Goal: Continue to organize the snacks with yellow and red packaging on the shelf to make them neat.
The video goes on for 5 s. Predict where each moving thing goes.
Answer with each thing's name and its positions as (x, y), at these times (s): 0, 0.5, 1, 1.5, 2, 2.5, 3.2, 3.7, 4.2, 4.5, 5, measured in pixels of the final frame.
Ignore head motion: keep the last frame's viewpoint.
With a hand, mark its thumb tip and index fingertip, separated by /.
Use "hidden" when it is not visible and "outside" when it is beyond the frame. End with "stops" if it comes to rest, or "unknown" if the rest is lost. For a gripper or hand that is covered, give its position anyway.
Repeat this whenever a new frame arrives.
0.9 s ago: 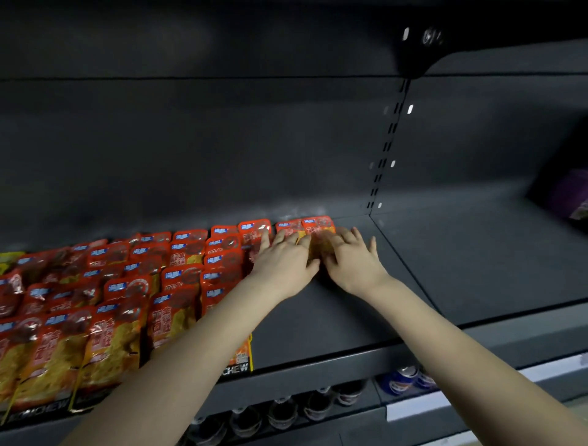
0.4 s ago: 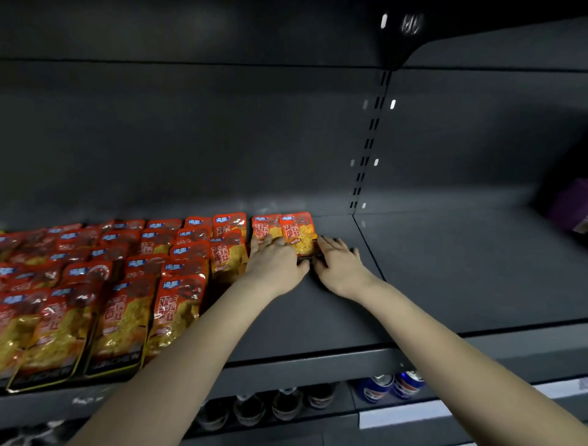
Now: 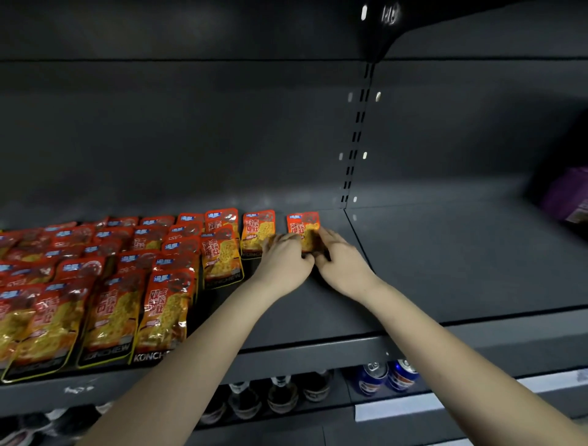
red and yellow snack packet: (305, 233) (296, 245) (227, 251) (181, 265) (166, 261) (174, 255) (189, 255) stops
red and yellow snack packet: (258, 233) (258, 233) (258, 233) (258, 233) (258, 233) (256, 232) (264, 231) (276, 236) (239, 252) (227, 264) (232, 271)
left hand: (308, 252)/(300, 237) (295, 273)/(302, 240) (248, 276)/(259, 240) (216, 301)/(234, 271) (203, 290)/(224, 252) (227, 266)/(234, 232) (264, 252)/(267, 219) (276, 263)/(278, 224) (230, 284)/(233, 243) (217, 301)/(220, 254) (230, 309)/(228, 260)
right hand: (318, 254)/(316, 226) (309, 267)/(313, 243) (262, 276)/(261, 253) (229, 292)/(234, 268) (222, 283)/(225, 265) (246, 266)/(247, 238) (270, 250)/(272, 228) (280, 260)/(271, 237) (239, 284)/(235, 253) (222, 292)/(219, 258) (229, 285)/(228, 256)

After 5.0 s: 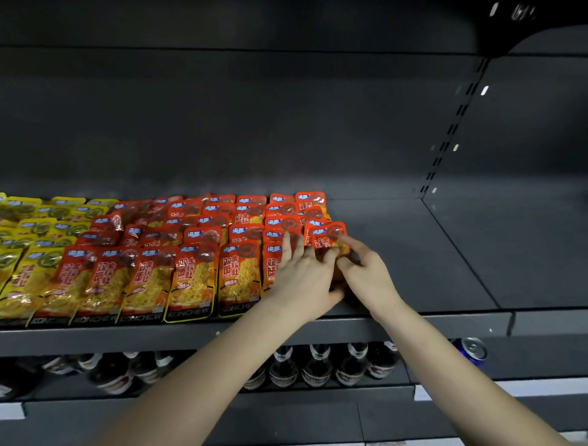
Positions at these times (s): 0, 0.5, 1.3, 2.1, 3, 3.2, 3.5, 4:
red and yellow snack packet: (329, 248) (325, 249) (326, 260) (325, 266) (326, 267) (327, 268) (327, 272) (321, 278)
left hand: (343, 280)/(337, 237) (336, 276)/(322, 247) (324, 288)/(329, 222) (340, 278)/(321, 220) (340, 273)/(318, 220) (342, 277)/(320, 229) (337, 285)/(319, 233) (300, 306)/(299, 258)
right hand: (339, 259)/(334, 234) (340, 259)/(332, 233) (336, 218)/(330, 210) (321, 209)/(318, 200) (347, 223)/(340, 205) (352, 236)/(338, 221) (346, 249)/(332, 229) (350, 275)/(331, 252)

